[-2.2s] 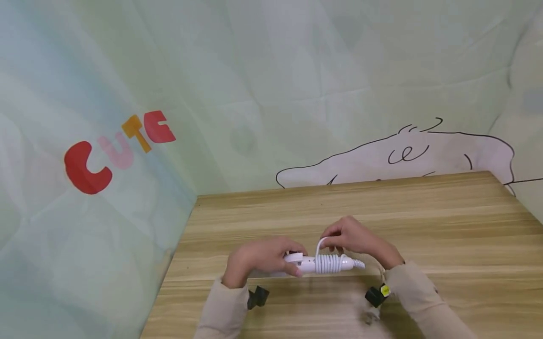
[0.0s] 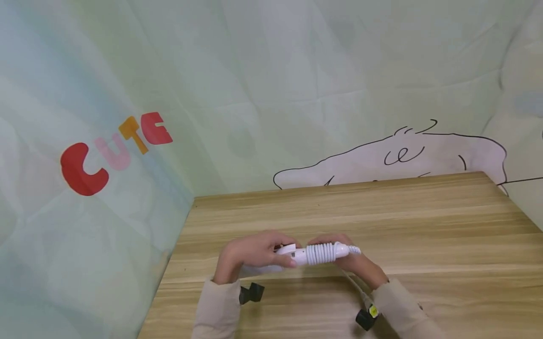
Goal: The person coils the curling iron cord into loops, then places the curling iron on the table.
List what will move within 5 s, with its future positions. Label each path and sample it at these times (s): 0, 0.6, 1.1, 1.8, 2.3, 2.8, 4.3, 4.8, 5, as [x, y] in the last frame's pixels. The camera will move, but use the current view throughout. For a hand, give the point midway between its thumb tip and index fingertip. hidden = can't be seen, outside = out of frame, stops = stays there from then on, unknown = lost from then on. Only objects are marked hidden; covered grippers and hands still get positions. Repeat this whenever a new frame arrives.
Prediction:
white curling iron with cord: [299, 257] [305, 270] [294, 256] [287, 235] [293, 238] [302, 253] [294, 240] [306, 259] [309, 269]
left hand: [288, 260] [292, 272] [290, 259] [281, 237] [287, 239] [293, 255] [288, 242] [296, 258] [298, 267]
right hand: [301, 247] [300, 237] [301, 235] [298, 259] [300, 259] unknown

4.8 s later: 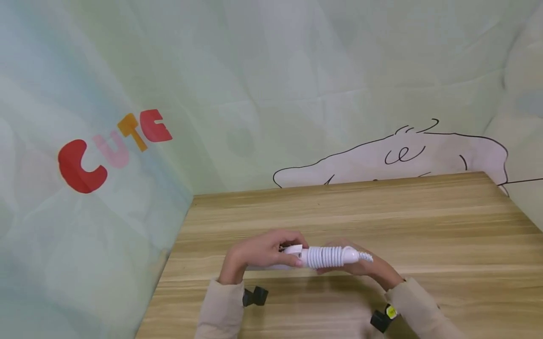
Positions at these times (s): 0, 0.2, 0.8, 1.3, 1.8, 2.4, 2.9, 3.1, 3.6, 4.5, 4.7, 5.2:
white curling iron with cord: [305, 258] [308, 268] [314, 284] [316, 285] [316, 285] [317, 287] [315, 285] [316, 285] [315, 283] [319, 286] stops
left hand: [296, 257] [298, 267] [308, 284] [310, 285] [311, 285] [311, 287] [312, 284] [312, 283] [310, 282] [315, 285] [318, 285] [319, 285]
right hand: [305, 264] [308, 264] [312, 276] [313, 271] [315, 254] [315, 268] [318, 274] [318, 274] [327, 272] [327, 276] stops

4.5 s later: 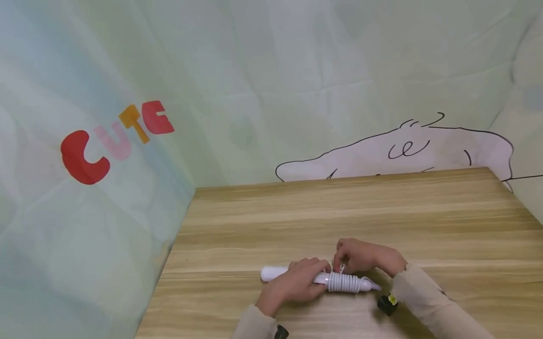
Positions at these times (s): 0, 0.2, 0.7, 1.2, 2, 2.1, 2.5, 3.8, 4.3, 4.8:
left hand: [317, 279] [320, 278] [321, 279] [317, 279] [315, 286] [314, 286] [313, 284] [323, 281] [325, 286] [319, 284]

